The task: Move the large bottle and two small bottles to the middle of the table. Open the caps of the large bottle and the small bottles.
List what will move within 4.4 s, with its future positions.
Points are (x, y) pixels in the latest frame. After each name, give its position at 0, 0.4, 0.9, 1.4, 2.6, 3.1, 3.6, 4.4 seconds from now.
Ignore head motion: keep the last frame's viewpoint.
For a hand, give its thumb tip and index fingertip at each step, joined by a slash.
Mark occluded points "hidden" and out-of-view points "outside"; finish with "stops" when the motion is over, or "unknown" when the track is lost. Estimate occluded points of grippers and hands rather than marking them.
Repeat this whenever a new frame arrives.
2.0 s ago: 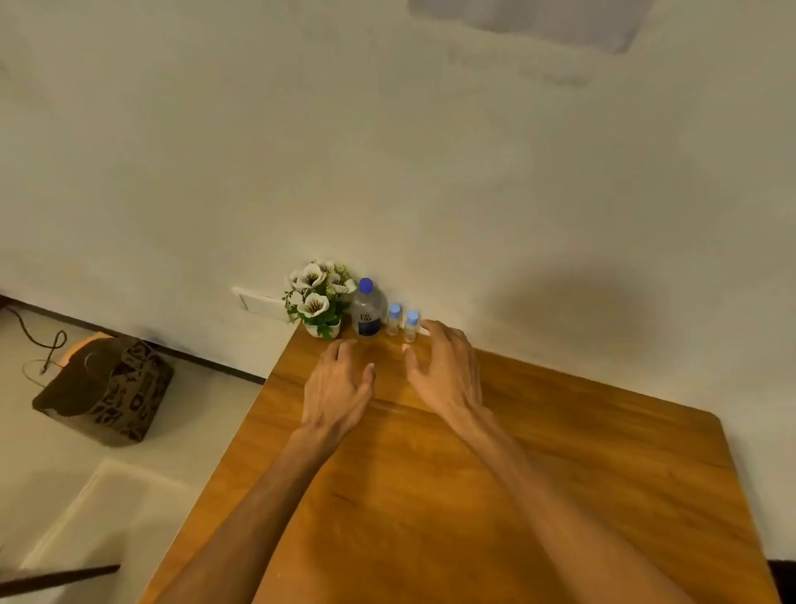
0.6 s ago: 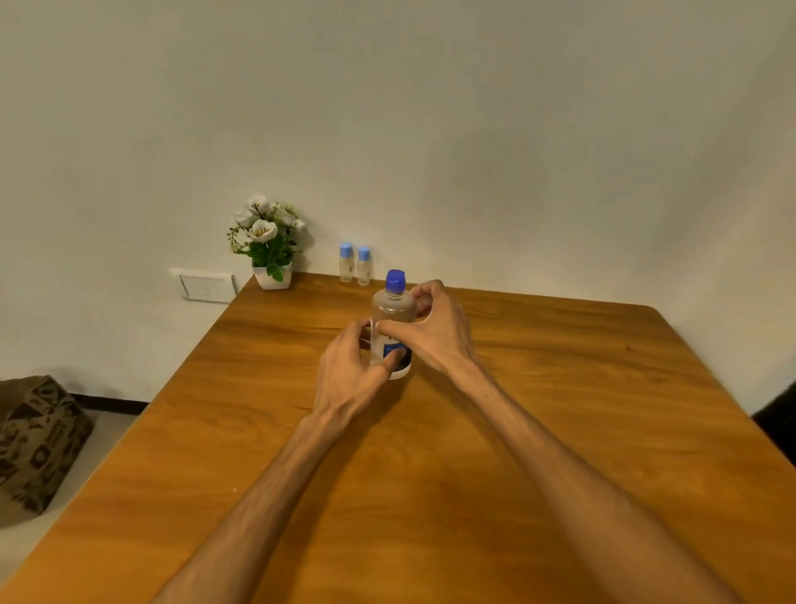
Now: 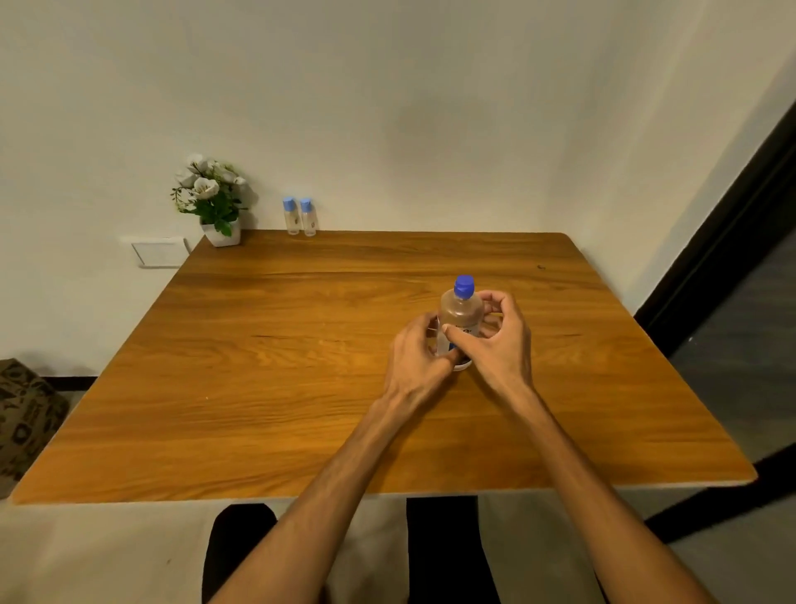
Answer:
large clear bottle with blue and white label: (460, 325) (471, 328) (471, 328) (471, 328) (471, 328) (471, 328) (471, 328) (485, 339)
dark blue bottle cap: (464, 286) (479, 289) (479, 289) (479, 289) (479, 289) (479, 289) (479, 289) (484, 296)
small clear bottle: (310, 224) (310, 224) (310, 224) (310, 224) (365, 347) (374, 356) (396, 353) (396, 353)
small clear bottle: (292, 223) (292, 223) (292, 223) (292, 223) (338, 343) (328, 357) stops
small light blue cap: (306, 205) (306, 205) (306, 205) (306, 205) (365, 324) (373, 333) (397, 329) (397, 329)
small light blue cap: (289, 205) (289, 205) (289, 205) (289, 205) (336, 322) (327, 335) stops
left hand: (462, 347)/(441, 310) (453, 358)/(433, 317) (358, 306)/(348, 288) (292, 240)/(280, 230) (348, 347)/(338, 329) (343, 360)/(328, 348) (346, 362)/(315, 345) (503, 297)/(491, 282)
right hand: (444, 331)/(479, 296) (478, 334)/(505, 315) (381, 295)/(381, 292) (319, 231)/(324, 226) (353, 352)/(368, 344) (367, 360)/(382, 346) (411, 356)/(432, 347) (465, 346)/(490, 308)

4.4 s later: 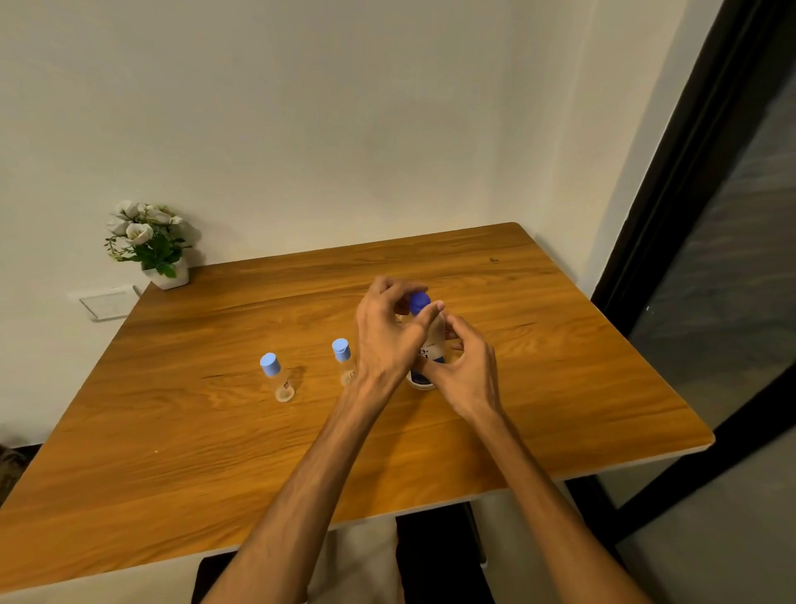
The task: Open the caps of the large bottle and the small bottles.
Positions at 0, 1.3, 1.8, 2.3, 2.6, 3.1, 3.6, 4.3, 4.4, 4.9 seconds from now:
large clear bottle with blue and white label: (429, 345) (463, 350) stops
dark blue bottle cap: (419, 303) (413, 354) (417, 361) stops
small clear bottle: (347, 372) (347, 372) (353, 374) (359, 375) (368, 378) (381, 382) (389, 384) stops
small clear bottle: (281, 387) (281, 387) (281, 387) (281, 387) (281, 387) (281, 387) (279, 395) (276, 406) (275, 410) (271, 401)
small light blue cap: (341, 350) (341, 350) (341, 350) (351, 356) (342, 371) (347, 347) (354, 365) stops
small light blue cap: (270, 364) (270, 364) (270, 364) (270, 364) (270, 364) (270, 364) (270, 364) (260, 380) (259, 384) (254, 376)
left hand: (436, 301)/(423, 288) (422, 356)/(414, 352) (390, 360)/(386, 350) (359, 367)/(353, 352) (370, 354)/(360, 344) (357, 356)/(353, 343) (324, 372)/(326, 354) (267, 391)/(264, 372) (267, 389)/(259, 384) (255, 379)/(255, 361)
right hand: (407, 356)/(431, 313) (443, 359)/(478, 316) (468, 379)/(481, 364) (356, 391)/(349, 370) (351, 413)/(350, 404) (359, 398)/(373, 381) (369, 398)/(388, 374) (259, 415)/(263, 393) (257, 419)/(265, 401) (260, 413)/(268, 395)

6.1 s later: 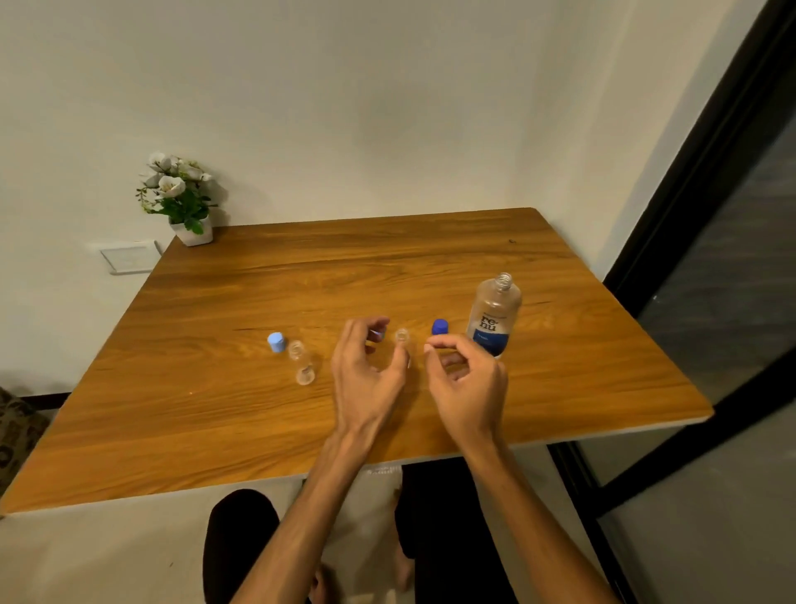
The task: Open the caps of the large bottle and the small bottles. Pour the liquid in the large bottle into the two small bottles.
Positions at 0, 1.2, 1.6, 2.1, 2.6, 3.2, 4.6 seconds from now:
large clear bottle with blue and white label: (494, 318) (428, 256) (417, 248) (416, 247) (416, 244) (415, 243) (422, 238)
small clear bottle: (403, 344) (363, 296) (360, 296) (363, 298) (362, 299) (364, 301) (364, 307)
left hand: (393, 350)/(380, 324) (372, 305)/(344, 281) (367, 303)/(338, 280) (370, 303)/(339, 281) (369, 305)/(341, 284) (370, 309)/(342, 287) (370, 316)/(340, 294)
right hand: (430, 348)/(433, 341) (427, 287)/(422, 218) (424, 273)/(406, 214) (426, 269)/(404, 211) (426, 261)/(405, 206) stops

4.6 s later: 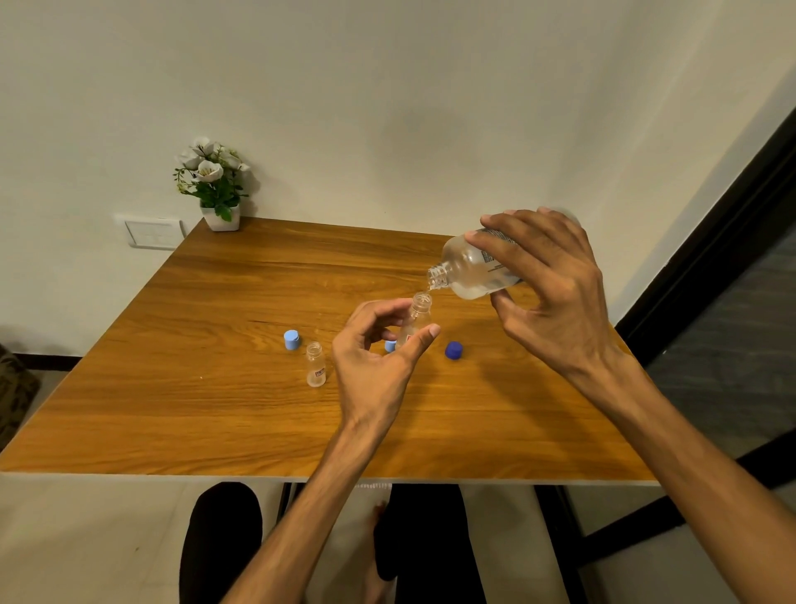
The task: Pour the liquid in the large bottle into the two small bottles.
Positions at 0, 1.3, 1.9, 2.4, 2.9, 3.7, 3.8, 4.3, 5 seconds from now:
large clear bottle with blue and white label: (494, 262) (491, 260) (489, 267) (491, 268) (491, 269) (495, 347) (497, 354) (493, 351) (423, 341)
small clear bottle: (417, 318) (414, 320) (415, 322) (416, 322) (416, 322) (436, 345) (436, 347) (427, 356) (427, 356)
left hand: (433, 327)/(408, 301) (432, 329)/(407, 303) (432, 329)/(409, 301) (435, 331)/(410, 304) (434, 330)/(411, 302) (450, 352)/(430, 330) (450, 356)/(430, 335) (441, 365)/(415, 331) (332, 370)/(301, 347)
right hand: (495, 280)/(486, 228) (495, 278)/(482, 228) (494, 283)/(482, 234) (495, 285)/(481, 237) (496, 284)/(481, 237) (471, 369)/(507, 316) (475, 373)/(513, 324) (469, 366)/(511, 317) (398, 369)/(431, 298)

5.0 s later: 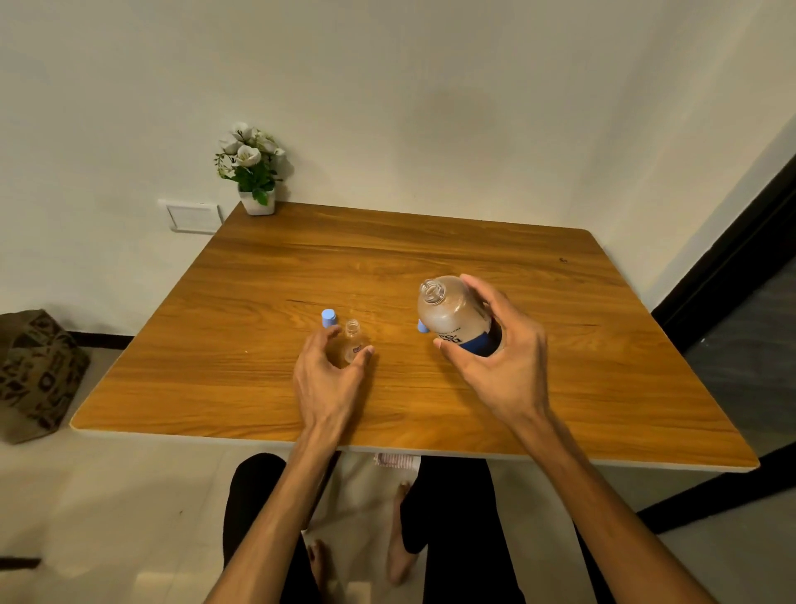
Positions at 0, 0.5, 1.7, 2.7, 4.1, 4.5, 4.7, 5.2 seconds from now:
large clear bottle with blue and white label: (461, 318) (489, 275) (511, 237) (511, 234) (512, 223) stops
small clear bottle: (354, 342) (406, 317) (428, 305) (427, 306) stops
left hand: (369, 347)/(339, 324) (419, 328)/(397, 309) (444, 321)/(419, 295) (441, 321)/(416, 297) stops
right hand: (436, 345)/(470, 276) (484, 307)/(494, 238) (514, 260)/(504, 206) (516, 252)/(499, 203) (511, 242)/(495, 196) (508, 240)/(491, 198) stops

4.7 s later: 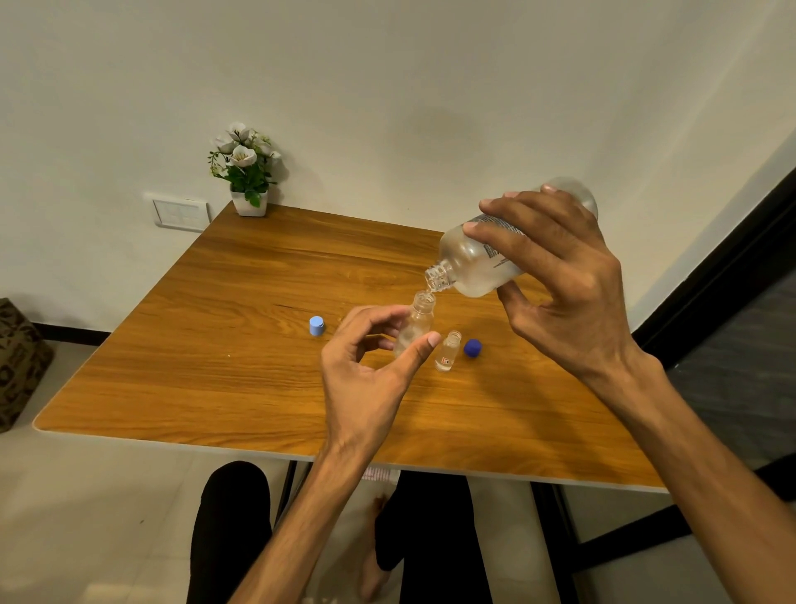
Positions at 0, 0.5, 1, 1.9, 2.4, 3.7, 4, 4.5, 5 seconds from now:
large clear bottle with blue and white label: (507, 243) (507, 242) (507, 242) (505, 240) (503, 239) (487, 276) (481, 318) (504, 362) (523, 368)
small clear bottle: (417, 323) (416, 324) (416, 325) (415, 325) (413, 325) (413, 330) (405, 338) (369, 354) (379, 352)
left hand: (432, 339)/(407, 315) (432, 340)/(408, 314) (432, 341)/(408, 315) (430, 341)/(408, 315) (429, 340)/(407, 315) (428, 345)/(405, 320) (418, 348)/(402, 327) (379, 361)/(364, 342) (472, 330)/(465, 309)
right hand: (506, 259)/(489, 219) (507, 259)/(486, 219) (504, 260)/(483, 222) (504, 259)/(478, 222) (500, 260)/(475, 222) (489, 299)/(476, 245) (463, 351)/(489, 281) (478, 373)/(522, 331) (498, 378)/(546, 340)

